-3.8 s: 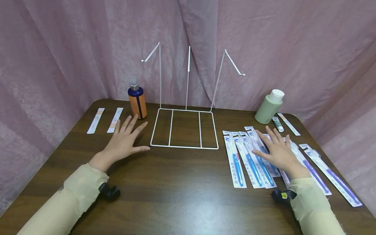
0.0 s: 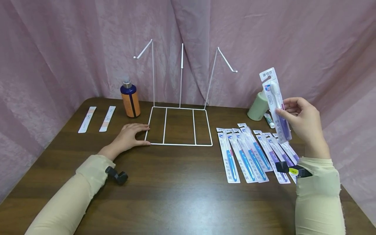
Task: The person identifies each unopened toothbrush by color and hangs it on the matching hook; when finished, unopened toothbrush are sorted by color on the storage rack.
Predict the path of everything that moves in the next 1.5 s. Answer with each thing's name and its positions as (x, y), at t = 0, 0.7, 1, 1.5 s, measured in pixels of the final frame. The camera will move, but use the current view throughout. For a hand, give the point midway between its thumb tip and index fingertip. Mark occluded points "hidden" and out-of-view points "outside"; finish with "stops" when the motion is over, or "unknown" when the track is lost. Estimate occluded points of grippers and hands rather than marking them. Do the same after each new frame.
packaged purple toothbrush: (276, 106) (249, 95) (239, 98) (228, 90)
right hand: (278, 107) (251, 99) (242, 100) (230, 93)

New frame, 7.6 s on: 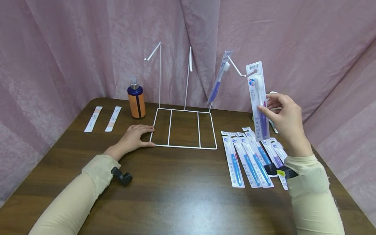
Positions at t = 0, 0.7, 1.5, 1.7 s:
packaged purple toothbrush: (258, 101) (239, 100) (227, 87) hidden
right hand: (259, 102) (241, 101) (227, 88) unknown

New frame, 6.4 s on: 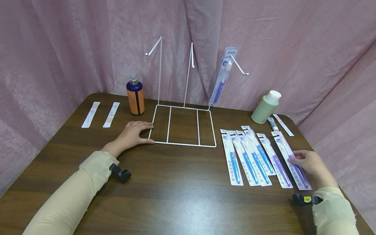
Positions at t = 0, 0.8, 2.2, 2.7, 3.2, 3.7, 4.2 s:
packaged purple toothbrush: (291, 161) (291, 128) (245, 103) (236, 98) (231, 89) (226, 85) (224, 81)
right hand: (288, 156) (289, 127) (245, 107) (236, 101) (231, 92) (226, 88) unknown

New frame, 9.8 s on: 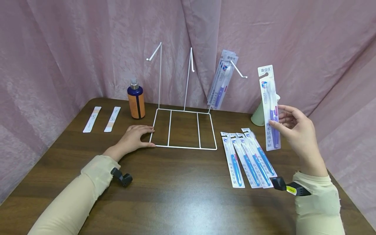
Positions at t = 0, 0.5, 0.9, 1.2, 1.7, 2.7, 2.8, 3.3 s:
packaged purple toothbrush: (270, 108) (257, 105) (245, 107) (240, 103) (231, 94) (225, 85) stops
right hand: (271, 115) (259, 113) (248, 113) (241, 110) (230, 100) (226, 96) (227, 96) unknown

